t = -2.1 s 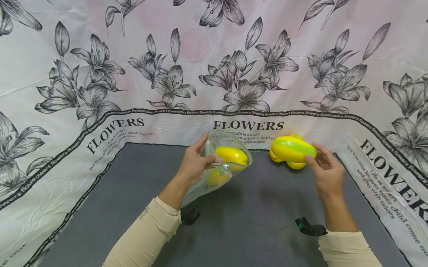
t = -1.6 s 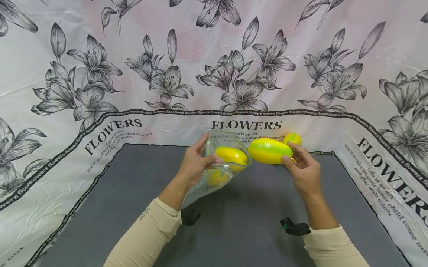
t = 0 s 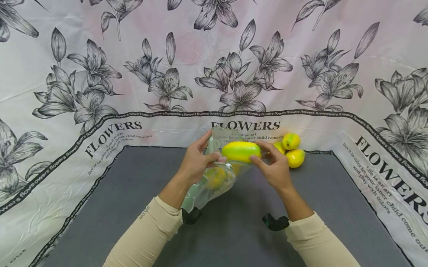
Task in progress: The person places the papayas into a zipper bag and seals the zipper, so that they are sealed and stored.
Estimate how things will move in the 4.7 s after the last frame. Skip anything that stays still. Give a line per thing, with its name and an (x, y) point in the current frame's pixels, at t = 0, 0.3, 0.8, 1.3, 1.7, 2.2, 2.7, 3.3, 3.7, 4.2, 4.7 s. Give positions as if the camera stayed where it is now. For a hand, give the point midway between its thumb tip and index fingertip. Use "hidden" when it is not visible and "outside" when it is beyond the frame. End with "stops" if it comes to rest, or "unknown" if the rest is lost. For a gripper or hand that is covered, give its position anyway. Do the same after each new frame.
yellow papaya with green stripe: (241, 152) (239, 154) (235, 156) (231, 160) (229, 164) stops
yellow papaya: (227, 168) (226, 170) (223, 174) (221, 176) (220, 176) (217, 176) stops
right hand: (257, 150) (255, 153) (252, 156) (249, 160) (249, 161) (276, 150) (296, 144) (302, 145) (296, 141) (291, 139) (289, 138)

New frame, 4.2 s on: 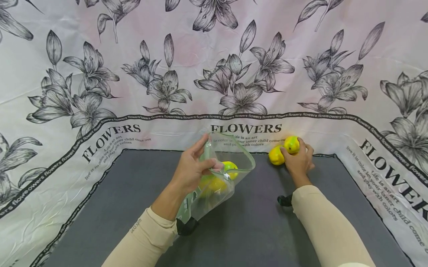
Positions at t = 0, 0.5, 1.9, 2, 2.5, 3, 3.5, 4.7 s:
yellow papaya: (292, 145) (291, 144) (299, 145) (300, 144) (301, 144) (302, 143) (295, 145) (246, 159)
right hand: (293, 142) (291, 141) (307, 144) (308, 144) (313, 144) (318, 143) (312, 143) (265, 152)

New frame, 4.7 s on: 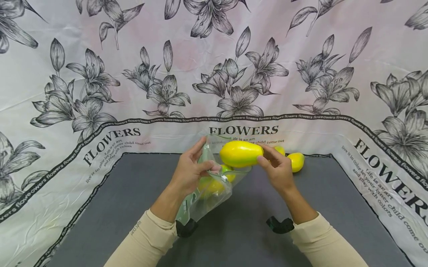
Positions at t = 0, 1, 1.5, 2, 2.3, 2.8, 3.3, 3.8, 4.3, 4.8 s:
yellow papaya: (241, 154) (231, 172) (232, 173) (232, 173) (232, 174) (232, 174) (232, 174) (232, 175) stops
right hand: (261, 151) (241, 165) (250, 165) (268, 156) (280, 150) (295, 146) (300, 143) (305, 144) (304, 152) (297, 156)

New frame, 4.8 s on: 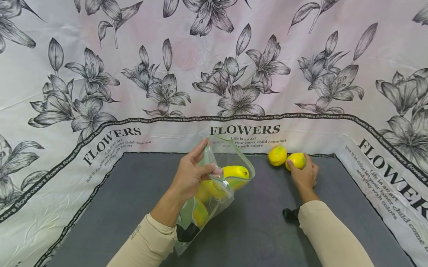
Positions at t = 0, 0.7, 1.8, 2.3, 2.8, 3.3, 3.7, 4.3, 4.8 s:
yellow papaya: (235, 177) (235, 176) (237, 178) (236, 178) (236, 178) (235, 177) (235, 179) (234, 179) (230, 188)
yellow papaya: (296, 162) (297, 161) (307, 162) (301, 158) (290, 155) (272, 159) (261, 162) (255, 164) (249, 172)
right hand: (299, 156) (300, 158) (321, 162) (318, 155) (310, 151) (294, 151) (284, 152) (280, 153) (270, 158)

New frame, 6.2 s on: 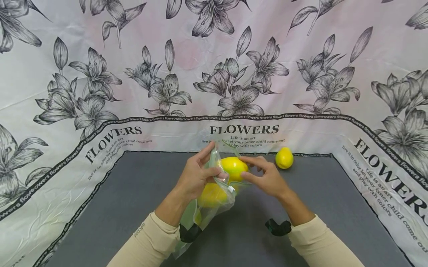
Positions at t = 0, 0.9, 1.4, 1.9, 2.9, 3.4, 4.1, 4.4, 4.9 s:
yellow papaya: (284, 158) (284, 158) (284, 158) (284, 158) (284, 158) (284, 155) (289, 156) (293, 156) (296, 154)
right hand: (244, 165) (240, 168) (250, 162) (272, 147) (295, 146) (287, 154) (294, 157) (299, 158) (303, 156)

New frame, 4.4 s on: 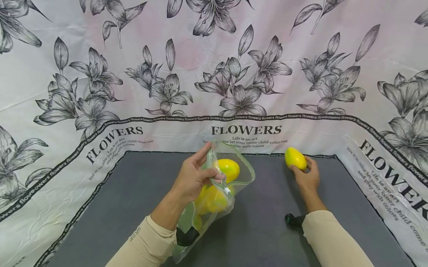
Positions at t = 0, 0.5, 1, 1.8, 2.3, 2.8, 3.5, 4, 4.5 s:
yellow papaya: (296, 159) (299, 157) (297, 157) (295, 158) (293, 159) (276, 164) (246, 173) (236, 176) (231, 177)
right hand: (302, 160) (306, 158) (306, 159) (308, 160) (309, 161) (295, 160) (264, 164) (249, 170) (245, 174)

